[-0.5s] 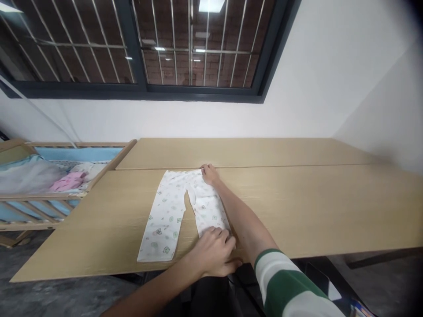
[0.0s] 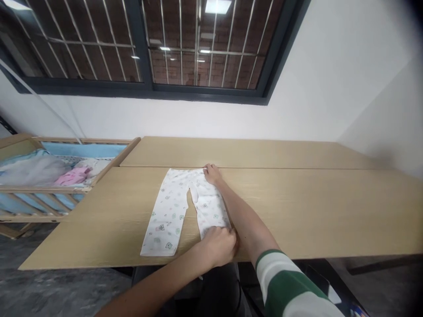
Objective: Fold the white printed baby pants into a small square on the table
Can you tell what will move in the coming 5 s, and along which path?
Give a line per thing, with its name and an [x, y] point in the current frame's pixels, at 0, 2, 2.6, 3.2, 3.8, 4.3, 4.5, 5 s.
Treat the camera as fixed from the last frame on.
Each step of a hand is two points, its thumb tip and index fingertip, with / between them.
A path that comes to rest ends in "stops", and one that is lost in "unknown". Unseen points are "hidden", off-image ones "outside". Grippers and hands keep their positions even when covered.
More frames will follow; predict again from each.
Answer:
white printed baby pants: [186, 203] [171, 210] [168, 213] [164, 212] [164, 212] [164, 212] [168, 215] [168, 228]
left hand: [235, 245]/[232, 239] [152, 223]/[157, 227] [143, 240]/[138, 235] [171, 264]/[168, 241] [172, 264]/[169, 241] [143, 270]/[148, 264] [156, 264]/[159, 253] [154, 278]/[163, 271]
right hand: [205, 168]/[205, 168] [172, 166]/[173, 166] [170, 168]/[169, 165] [150, 237]/[136, 227] [163, 176]/[161, 169] [177, 190]/[174, 188] [173, 262]/[162, 244] [175, 275]/[172, 274]

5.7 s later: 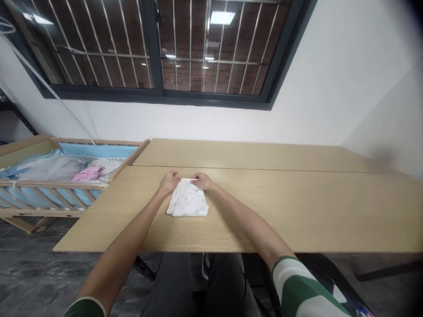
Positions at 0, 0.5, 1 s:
left hand: [182, 174]/[180, 173] [197, 231]/[192, 216] [195, 227]/[190, 211]
right hand: [192, 180]/[192, 179] [177, 227]/[163, 219] [186, 184]/[182, 177]

